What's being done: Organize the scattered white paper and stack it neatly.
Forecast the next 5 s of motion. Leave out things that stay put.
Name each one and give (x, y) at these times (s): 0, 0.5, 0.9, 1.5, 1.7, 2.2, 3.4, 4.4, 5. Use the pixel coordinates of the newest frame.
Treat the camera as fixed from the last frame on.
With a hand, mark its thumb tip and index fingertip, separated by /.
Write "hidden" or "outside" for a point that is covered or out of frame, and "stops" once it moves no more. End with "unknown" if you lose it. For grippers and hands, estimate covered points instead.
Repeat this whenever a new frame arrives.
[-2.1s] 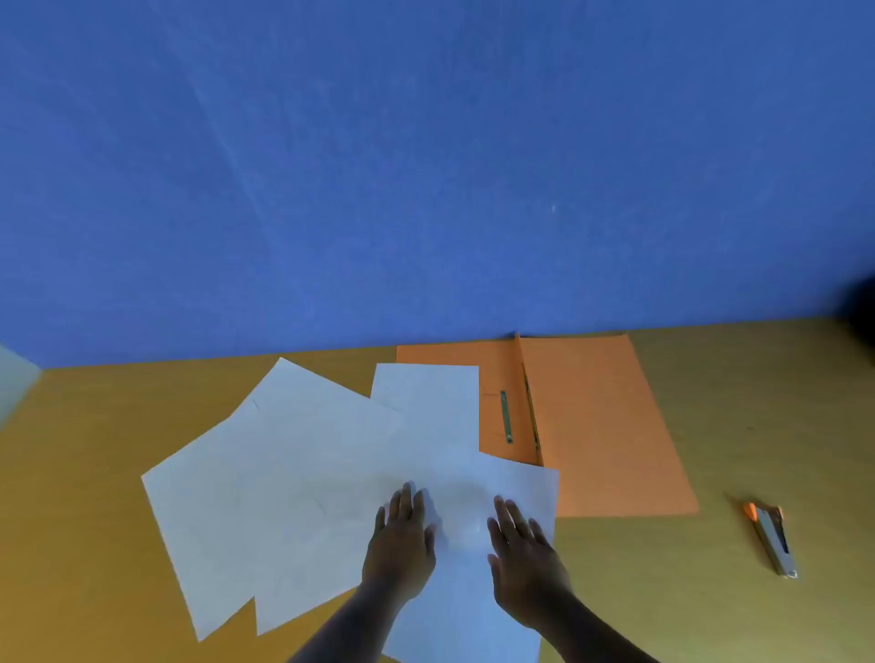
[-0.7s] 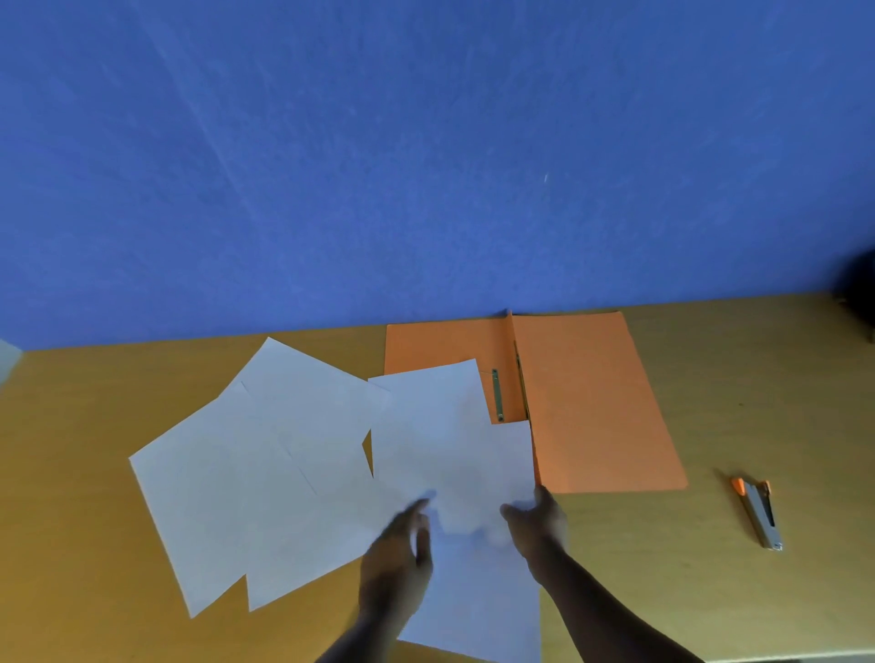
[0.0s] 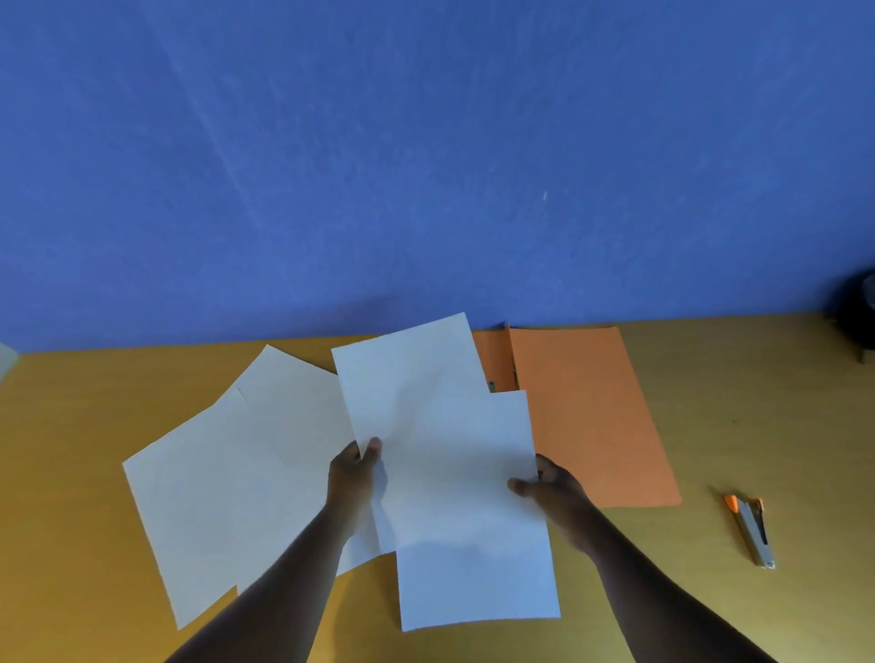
stack of white paper: (448, 472) (449, 463) (436, 375) (441, 405) (441, 402) (435, 399) (433, 458) (434, 517) (432, 494)
white paper sheet: (226, 496) (226, 496) (226, 496) (226, 496) (226, 496) (226, 496) (213, 483) (372, 437) (422, 492)
left hand: (374, 441)/(381, 463) (405, 450)/(402, 441) (386, 384)/(383, 366) (406, 411)/(399, 401) (394, 404)/(390, 394) (394, 392)/(389, 380) (239, 546)/(167, 591) (346, 466)/(343, 464) (390, 523)/(380, 524)
right hand: (511, 485)/(508, 464) (487, 456)/(489, 436) (478, 389)/(481, 366) (477, 424)/(481, 406) (483, 426)/(483, 412) (468, 415)/(474, 401) (467, 458)/(467, 445) (475, 483)/(466, 469) (467, 481)/(467, 472)

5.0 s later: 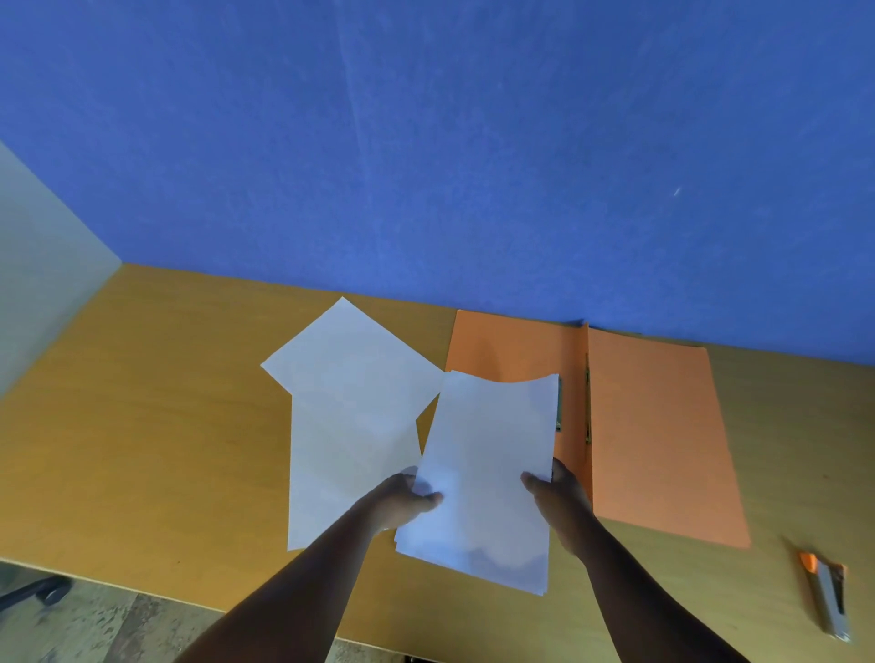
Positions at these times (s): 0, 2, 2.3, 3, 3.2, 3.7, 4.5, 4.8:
stack of white paper: (487, 476) (494, 477) (493, 478) (495, 494) (490, 470) (493, 470) (495, 474) (498, 484)
white paper sheet: (354, 372) hidden (355, 366) (452, 386) (488, 458) hidden hidden hidden
white paper sheet: (351, 451) (351, 451) (351, 451) (351, 451) (351, 451) (362, 435) (379, 425) (426, 385)
right hand: (525, 472)/(527, 463) (541, 478)/(538, 467) (538, 480)/(536, 468) (556, 447)/(547, 460) (565, 445)/(566, 455) (542, 484)/(544, 479) (547, 490)/(546, 486) (545, 493)/(542, 488)

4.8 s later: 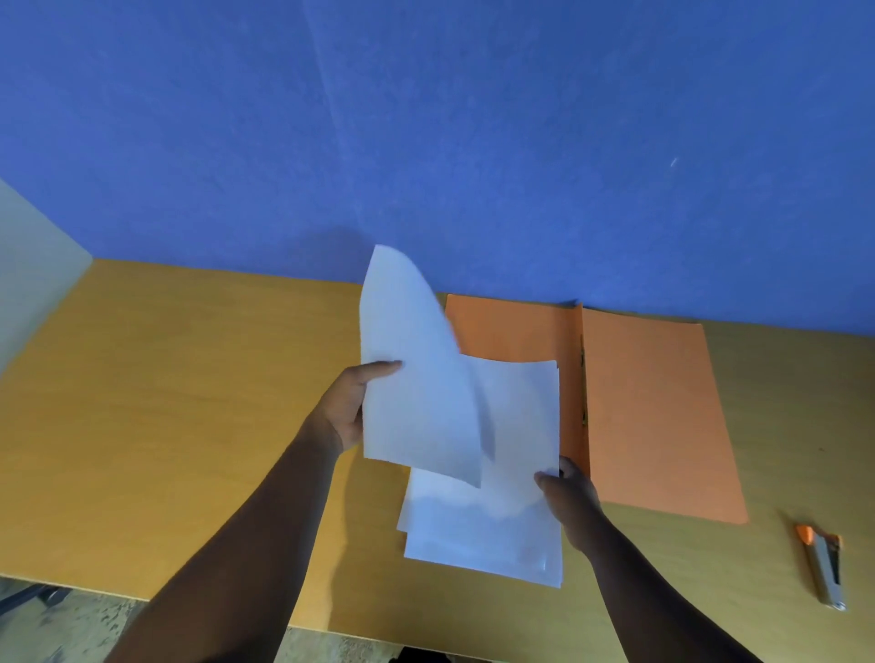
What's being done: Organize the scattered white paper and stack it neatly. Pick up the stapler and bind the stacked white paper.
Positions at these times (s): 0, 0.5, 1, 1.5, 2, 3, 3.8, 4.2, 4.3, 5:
stack of white paper: (495, 472) (489, 461) (477, 422) (489, 369) (492, 365) (485, 403) (482, 375) (476, 373) (476, 374) (481, 392)
white paper sheet: (416, 376) (493, 454) hidden hidden hidden hidden hidden hidden hidden hidden
left hand: (404, 369)/(417, 364) (455, 465)/(445, 458) (441, 417)/(416, 403) (440, 350)/(437, 329) (445, 322)/(443, 303) (443, 392)/(440, 376) (442, 392)/(427, 373) (429, 381)/(420, 359) (431, 378)/(422, 358) (454, 360)/(443, 351)
right hand: (542, 478)/(539, 473) (559, 435)/(550, 451) (534, 440)/(534, 419) (539, 371)/(543, 349) (535, 363)/(544, 350) (526, 388)/(536, 363) (510, 419)/(520, 404) (512, 411)/(517, 399) (513, 412)/(519, 397) (516, 384)/(523, 372)

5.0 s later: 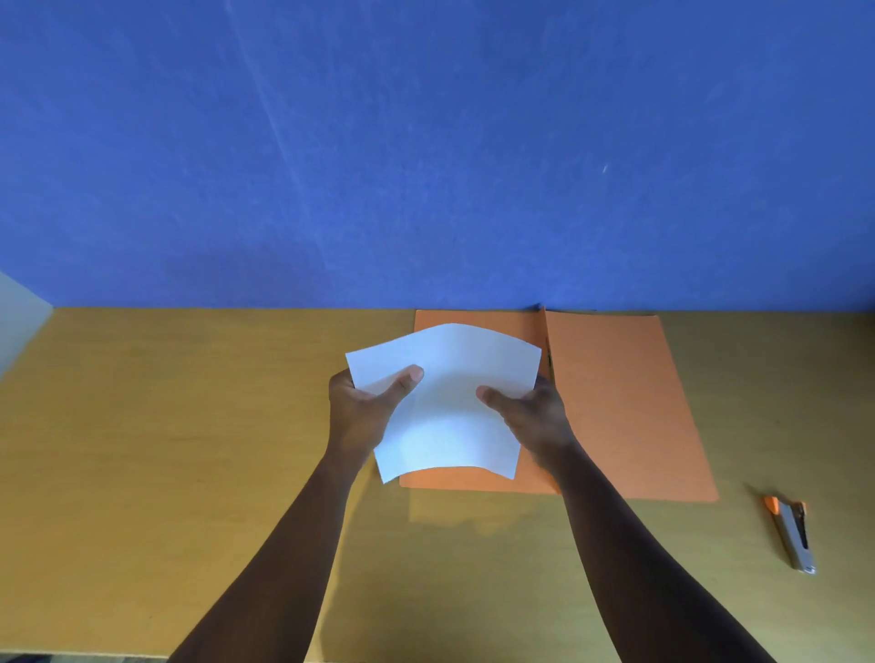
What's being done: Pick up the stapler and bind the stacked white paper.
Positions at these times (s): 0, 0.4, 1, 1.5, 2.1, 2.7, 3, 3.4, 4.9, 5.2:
stack of white paper: (447, 401) (456, 402) (502, 467) (564, 512) (580, 529) (567, 536) (546, 526) (523, 526) (537, 526) (548, 530)
orange and grey stapler: (792, 532) (792, 532) (792, 532) (792, 532) (786, 513) (738, 467) (683, 452) (639, 465) (646, 451) (707, 475)
left hand: (417, 372)/(406, 365) (426, 403)/(419, 392) (498, 421)/(482, 396) (574, 468)/(550, 442) (599, 487)/(574, 457) (590, 492)/(567, 456) (568, 485)/(541, 451) (544, 488)/(523, 461) (553, 484)/(538, 457) (567, 487)/(540, 447)
right hand: (481, 390)/(486, 377) (487, 412)/(490, 400) (596, 433)/(601, 431) (708, 480)/(718, 475) (763, 525)/(784, 512) (728, 472)/(733, 455) (663, 453)/(666, 435) (616, 466)/(618, 443) (626, 451)/(626, 442) (708, 490)/(704, 465)

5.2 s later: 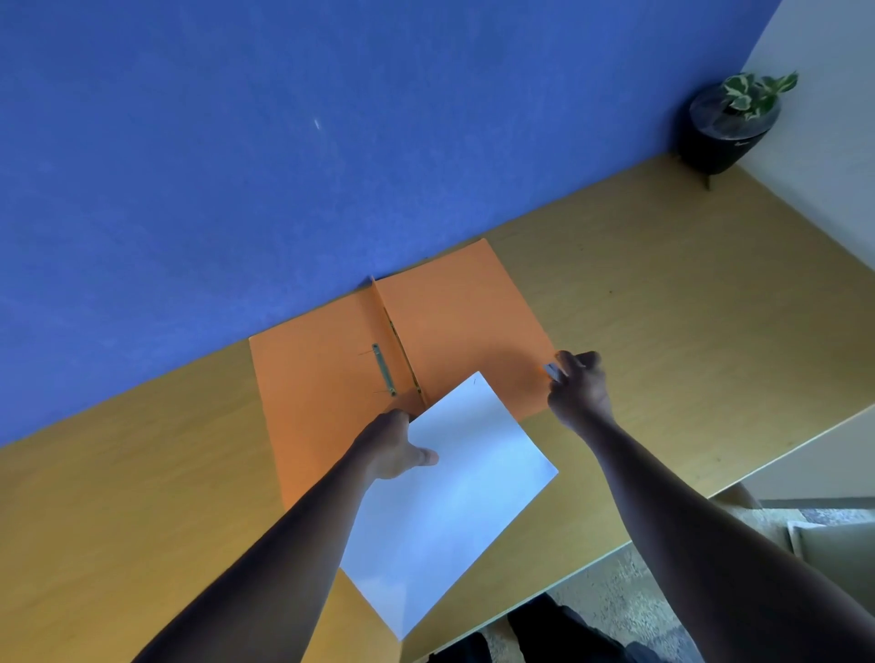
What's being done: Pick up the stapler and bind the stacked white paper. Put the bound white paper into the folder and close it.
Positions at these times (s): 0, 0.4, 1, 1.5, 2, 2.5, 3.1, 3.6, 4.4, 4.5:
stack of white paper: (437, 499) (456, 496) (464, 488) (451, 416) (374, 384) (421, 436) (477, 365) (481, 340) (465, 346) (464, 348)
orange and grey stapler: (561, 375) (616, 374) (619, 380) (624, 392) stops
left hand: (438, 452)/(410, 422) (457, 453)/(429, 434) (460, 446)/(433, 435) (431, 405)/(422, 383) (347, 401)/(331, 381) (384, 444)/(381, 430) (425, 382)/(425, 382) (423, 381)/(424, 368) (401, 390)/(401, 379) (392, 395)/(391, 385)
right hand: (564, 388)/(556, 365) (621, 392)/(625, 371) (624, 398)/(627, 389) (548, 350)/(518, 374) (442, 399)/(441, 381) (481, 407)/(469, 390) (541, 353)/(521, 346) (536, 322)/(524, 295) (517, 329)/(527, 308) (518, 329)/(527, 307)

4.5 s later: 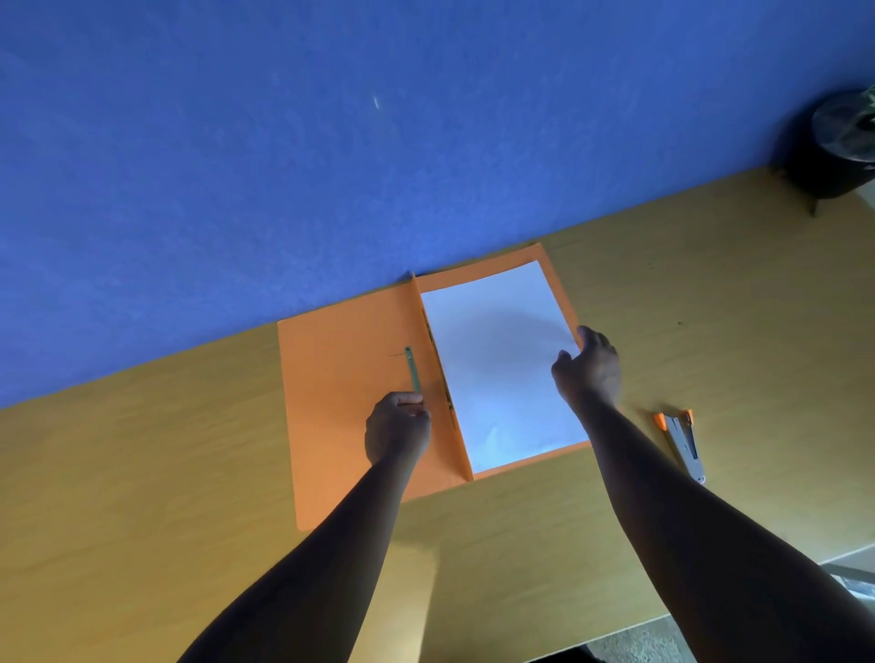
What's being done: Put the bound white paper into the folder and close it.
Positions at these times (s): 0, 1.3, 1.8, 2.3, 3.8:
stack of white paper: (505, 365) (517, 363) (473, 398) (448, 427) hidden
orange folder: (439, 370) (443, 379) (397, 411) (367, 445) (438, 422)
left hand: (420, 409)/(421, 397) (285, 456)/(313, 455) unknown
right hand: (568, 354)/(581, 330) (473, 419)/(458, 419) (420, 454)/(400, 448) (400, 479)/(395, 467) (529, 434)/(531, 424)

